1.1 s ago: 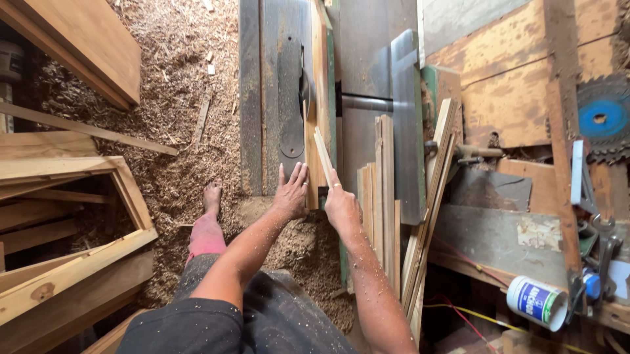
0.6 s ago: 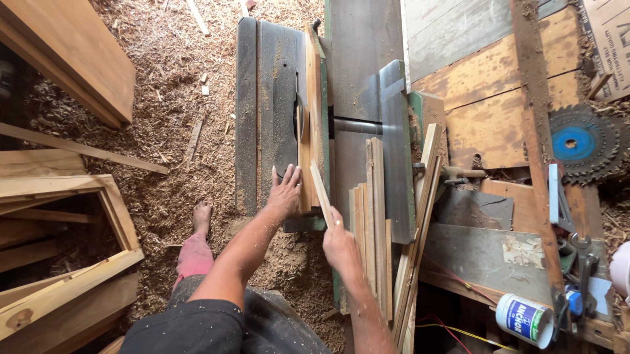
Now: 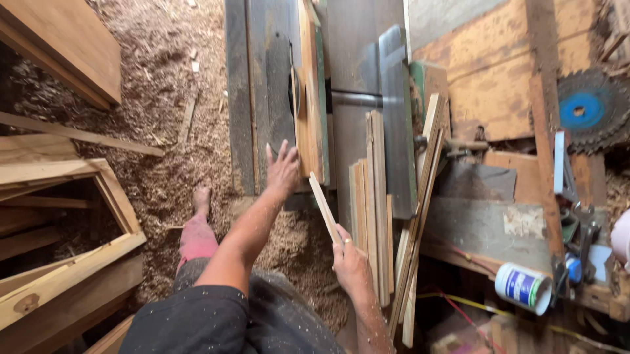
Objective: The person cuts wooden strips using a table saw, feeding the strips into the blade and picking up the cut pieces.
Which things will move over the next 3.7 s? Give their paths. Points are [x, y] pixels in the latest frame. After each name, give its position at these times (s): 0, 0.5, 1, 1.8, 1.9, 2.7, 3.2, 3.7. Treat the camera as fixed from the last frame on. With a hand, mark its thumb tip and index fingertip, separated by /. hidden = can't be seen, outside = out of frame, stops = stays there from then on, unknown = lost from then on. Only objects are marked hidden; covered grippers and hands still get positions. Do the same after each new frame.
short wooden push stick: [326, 209] [321, 196] [320, 186] [318, 170] [318, 166] [316, 125] [312, 76] [392, 90]
thin light wooden strip: [301, 124] [300, 115] [300, 105] [297, 89] [297, 86] [296, 41] outside hidden
left hand: [292, 173]/[295, 162] [291, 162]/[295, 142] [295, 161]/[283, 145] [242, 165]/[230, 149] [242, 165]/[230, 148] [224, 168]/[214, 155] [182, 181]/[174, 179] [178, 194]/[166, 193]
right hand: [336, 243]/[339, 224] [334, 229]/[336, 211] [332, 214]/[335, 198] [330, 193]/[333, 179] [331, 193]/[334, 180] [328, 148]/[330, 134] [323, 99]/[327, 84] [366, 131]/[370, 134]

